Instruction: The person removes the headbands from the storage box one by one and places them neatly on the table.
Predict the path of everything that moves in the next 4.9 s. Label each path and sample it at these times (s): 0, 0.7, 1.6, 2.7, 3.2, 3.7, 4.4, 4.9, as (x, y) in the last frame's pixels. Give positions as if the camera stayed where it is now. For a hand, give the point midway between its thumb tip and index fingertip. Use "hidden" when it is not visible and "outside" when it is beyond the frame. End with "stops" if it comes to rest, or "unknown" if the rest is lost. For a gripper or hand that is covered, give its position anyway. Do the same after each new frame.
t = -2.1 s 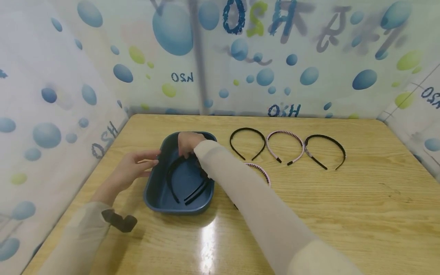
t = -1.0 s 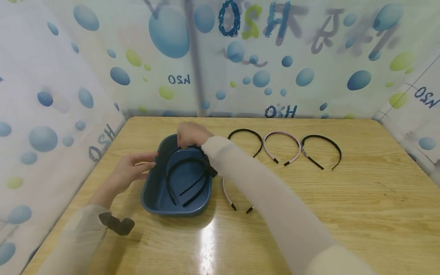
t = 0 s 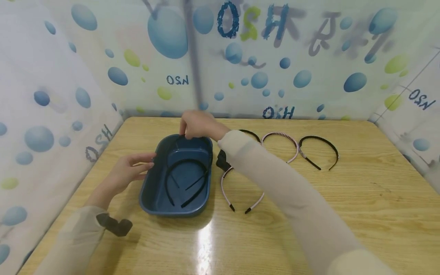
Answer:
thin black toothed headband: (191, 162) (200, 154) (228, 153) (266, 165) (280, 174) (288, 185) (291, 191) (291, 192)
right hand: (181, 135) (190, 128) (214, 127) (252, 141) (267, 150) (274, 162) (276, 169) (276, 170)

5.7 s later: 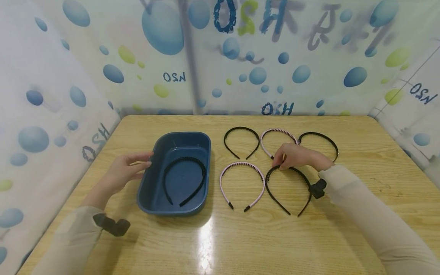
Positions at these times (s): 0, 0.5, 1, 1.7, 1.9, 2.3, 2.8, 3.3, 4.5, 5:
right hand: (274, 167) (273, 167) (266, 160) (237, 153) (230, 151) (217, 148) (200, 149) (186, 150) (172, 153) (168, 151)

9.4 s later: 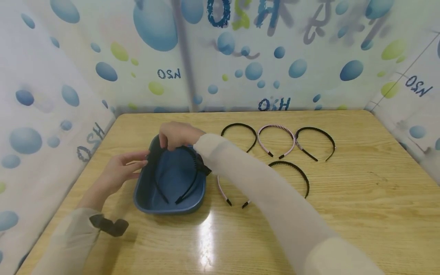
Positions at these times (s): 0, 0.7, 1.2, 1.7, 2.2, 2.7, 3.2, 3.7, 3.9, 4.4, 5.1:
thick black ridged headband: (177, 174) (181, 169) (182, 160) (187, 149) (201, 142) (225, 138) (249, 138) (269, 141) (279, 143) (302, 149) (321, 164)
right hand: (163, 147) (166, 142) (167, 133) (173, 122) (189, 116) (214, 113) (238, 114) (260, 117) (268, 119) (290, 125) (307, 140)

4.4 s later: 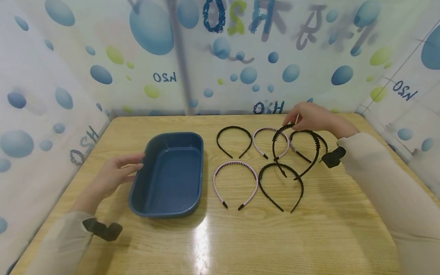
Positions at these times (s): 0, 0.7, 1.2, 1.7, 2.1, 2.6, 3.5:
thick black ridged headband: (296, 150) (315, 165) (326, 180) (329, 188) (329, 190) stops
right hand: (284, 127) (300, 142) (310, 155) (312, 163) (312, 165) (310, 167) (311, 170)

